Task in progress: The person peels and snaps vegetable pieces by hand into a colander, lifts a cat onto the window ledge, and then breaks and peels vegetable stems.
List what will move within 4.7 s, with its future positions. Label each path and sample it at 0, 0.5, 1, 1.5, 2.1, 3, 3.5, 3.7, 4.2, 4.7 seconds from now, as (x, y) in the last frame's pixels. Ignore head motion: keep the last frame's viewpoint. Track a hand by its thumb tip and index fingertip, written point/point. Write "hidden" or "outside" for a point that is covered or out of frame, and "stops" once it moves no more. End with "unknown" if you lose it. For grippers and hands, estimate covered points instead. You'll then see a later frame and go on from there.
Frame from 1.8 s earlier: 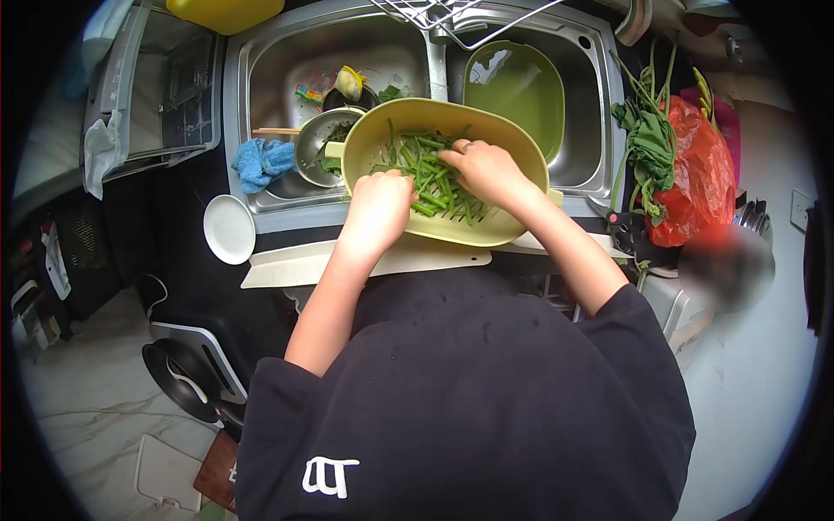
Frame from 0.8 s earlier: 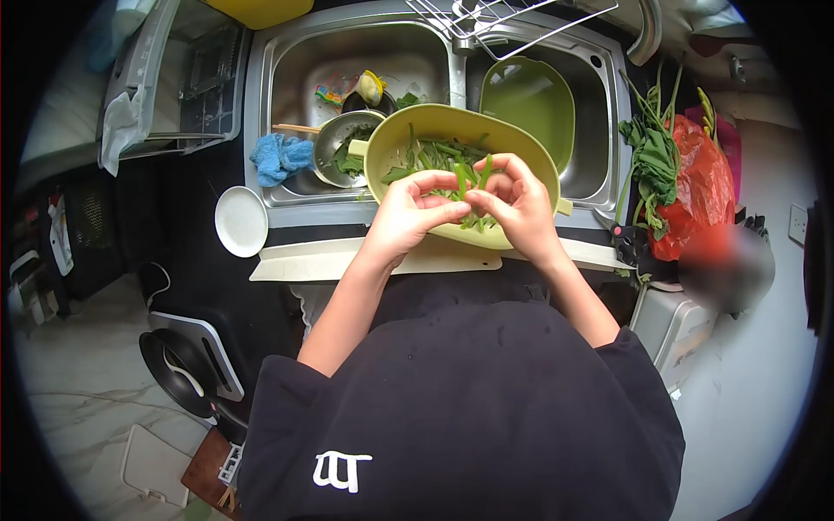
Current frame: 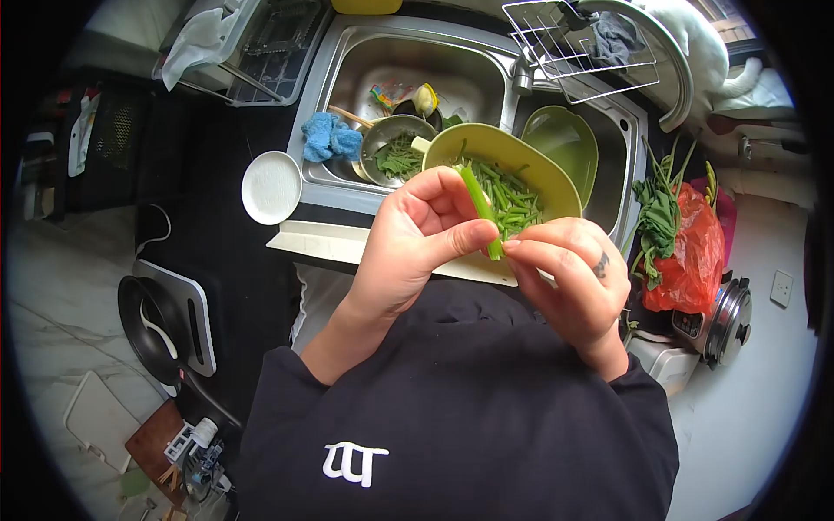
short thick green vegetable stem: (481, 210) (490, 214) (484, 220) (481, 218) (485, 224) (496, 229) (493, 247) (452, 224) (442, 216) (452, 222)
left hand: (495, 232)/(480, 196) (507, 234)/(486, 201) (486, 245)/(483, 204) (483, 240)/(492, 197) (488, 248)/(489, 206) (499, 255)/(495, 216) (481, 268)/(501, 232) (444, 246)/(470, 212) (434, 242)/(449, 204) (446, 250)/(454, 206)
right hand: (512, 254)/(517, 243) (523, 257)/(526, 250) (536, 241)/(541, 235) (516, 253)/(521, 249) (523, 264)/(525, 260) (531, 259)/(529, 272) (564, 178)/(569, 171) (528, 172)/(539, 156) (480, 262)/(475, 250) (487, 266)/(487, 259)

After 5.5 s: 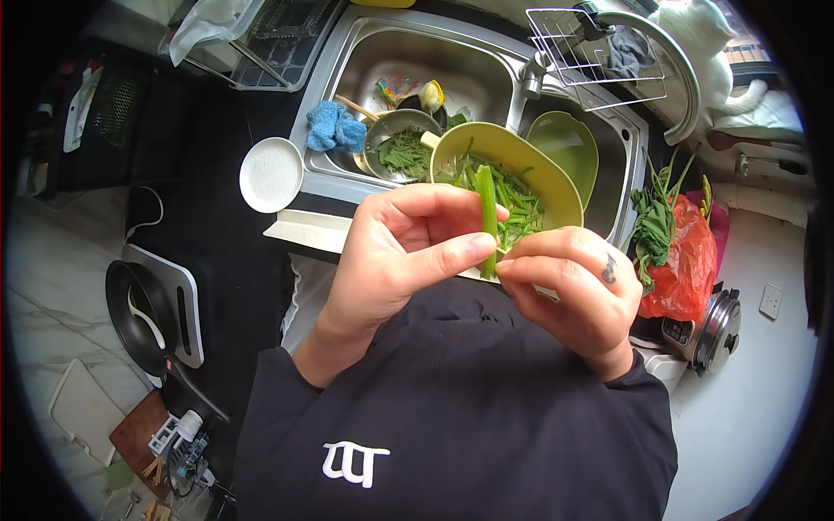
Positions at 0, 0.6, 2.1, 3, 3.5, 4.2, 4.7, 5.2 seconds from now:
short thick green vegetable stem: (489, 219) (495, 220) (443, 201) (472, 206) (482, 227) (486, 216) (488, 219) (504, 245)
left hand: (481, 246)/(492, 214) (488, 249)/(499, 209) (436, 227)/(449, 180) (467, 237)/(479, 195) (468, 253)/(490, 203) (474, 249)/(491, 191) (482, 264)/(484, 192) (490, 284)/(509, 224)
right hand: (507, 270)/(512, 264) (517, 266)/(522, 266) (481, 243)/(483, 239) (507, 255)/(507, 240) (589, 157)/(601, 147) (512, 267)/(519, 251) (515, 267)/(526, 255) (570, 213)/(581, 208)

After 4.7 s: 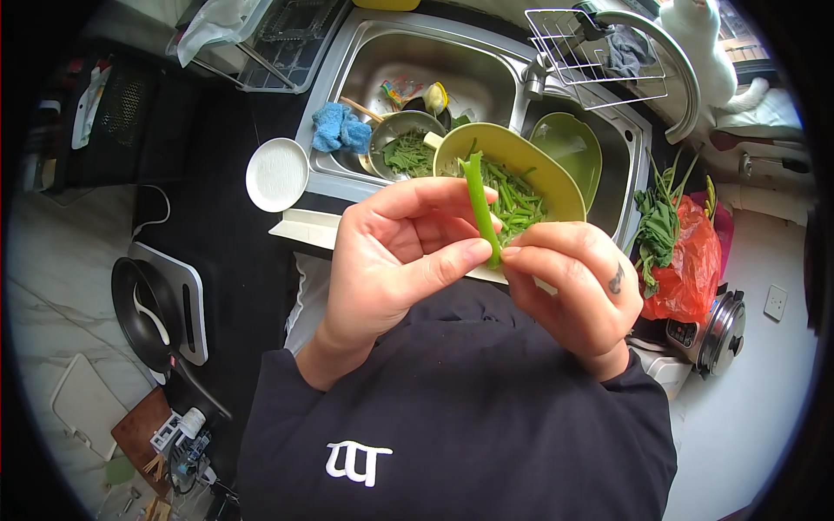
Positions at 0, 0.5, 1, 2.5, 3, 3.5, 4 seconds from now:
short thick green vegetable stem: (482, 210) (499, 235) (468, 208) (502, 226) (477, 221) (480, 217) (479, 226)
left hand: (477, 254)/(479, 184) (484, 274)/(504, 216) (448, 233)/(482, 204) (489, 253)/(502, 214) (472, 242)/(488, 211) (480, 247)/(487, 204) (487, 268)/(477, 215)
right hand: (510, 258)/(520, 245) (565, 206)/(575, 199) (551, 248)/(540, 235) (512, 261)/(519, 249) (567, 209)/(564, 201) (502, 269)/(514, 257) (512, 277)/(520, 263)

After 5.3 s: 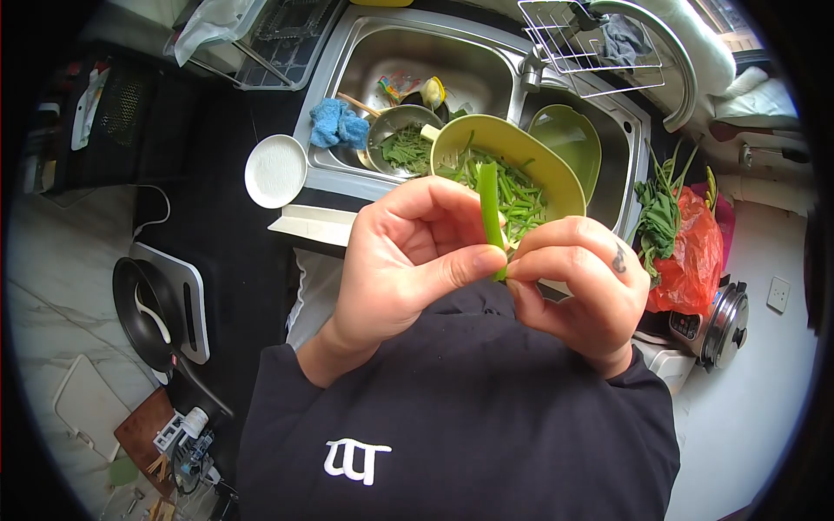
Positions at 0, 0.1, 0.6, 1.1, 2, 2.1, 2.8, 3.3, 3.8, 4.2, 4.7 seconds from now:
short thick green vegetable stem: (491, 218) (491, 217) (510, 241) (465, 223) (429, 131) (454, 141) hidden hidden hidden hidden hidden
left hand: (492, 265)/(485, 215) (494, 265)/(487, 215) (497, 274)/(506, 231) (446, 247)/(479, 216) (423, 148)/(424, 140) (447, 154)/(444, 147) (505, 213)/(508, 201) (463, 187)/(462, 182) (511, 203)/(507, 198) (494, 213)/(496, 205) (519, 178)/(514, 176)
right hand: (511, 271)/(521, 265) (515, 269)/(522, 262) (568, 215)/(575, 213) (536, 79)/(534, 70) (571, 128)/(559, 126) (609, 151)/(599, 145) (545, 190)/(547, 190) (595, 181)/(587, 176) (589, 181)/(587, 178) (591, 189)/(588, 187) (596, 182)/(596, 178)

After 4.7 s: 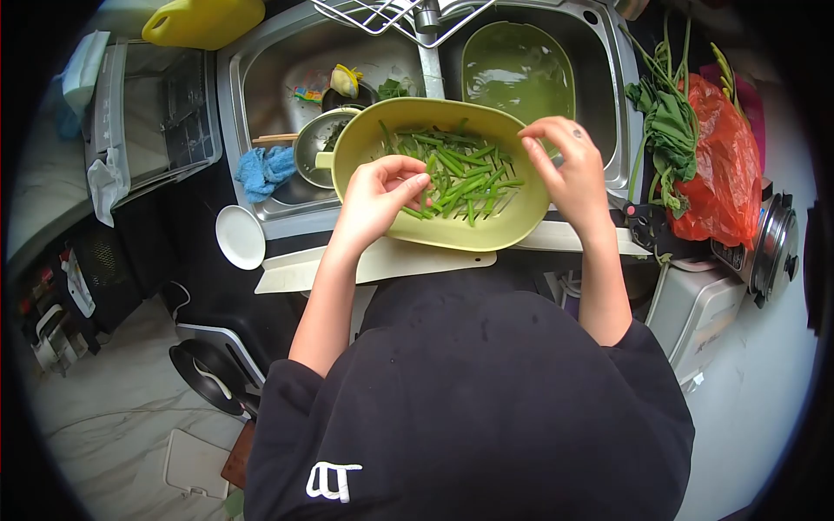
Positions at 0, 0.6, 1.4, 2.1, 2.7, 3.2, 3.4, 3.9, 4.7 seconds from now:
long slender green vegetable stem: (422, 190) (419, 223) (412, 358) (402, 343) (417, 358) (396, 373) (372, 353) (372, 345) (389, 348)
left hand: (426, 177)/(425, 171) (412, 222)/(423, 210) (396, 395)/(420, 385) (405, 391)/(408, 385) (411, 403)/(422, 394) (386, 407)/(407, 396) (372, 391)/(396, 376) (382, 392)/(388, 372) (386, 384)/(393, 369)
right hand: (535, 139)/(535, 132) (446, 278)/(449, 262) (472, 328)/(474, 335) (445, 383)/(440, 397) (463, 368)/(461, 390) (624, 239)/(633, 238) (582, 263)/(595, 240) (437, 377)/(416, 392) (431, 377)/(417, 388)

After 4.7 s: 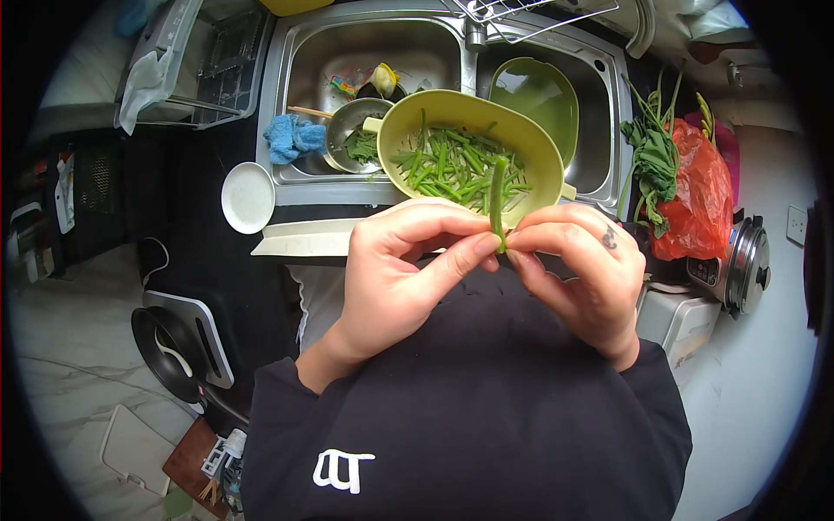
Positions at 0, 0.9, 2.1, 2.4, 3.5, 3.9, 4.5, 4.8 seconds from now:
long slender green vegetable stem: (496, 204) (319, 177) (345, 181) (349, 179) (311, 196) (320, 188) (326, 189) (335, 201)
left hand: (486, 245)/(496, 229) (315, 219)/(331, 204) (347, 229)/(353, 215) (354, 231)/(355, 214) (307, 241)/(334, 231) (324, 228)/(344, 209) (346, 228)/(352, 200) (362, 241)/(353, 220)
right hand: (519, 253)/(524, 240) (446, 30)/(439, 13) (387, 241)/(367, 220) (388, 238)/(369, 222) (456, 49)/(443, 48) (379, 238)/(371, 220) (387, 228)/(378, 211) (395, 236)/(383, 220)

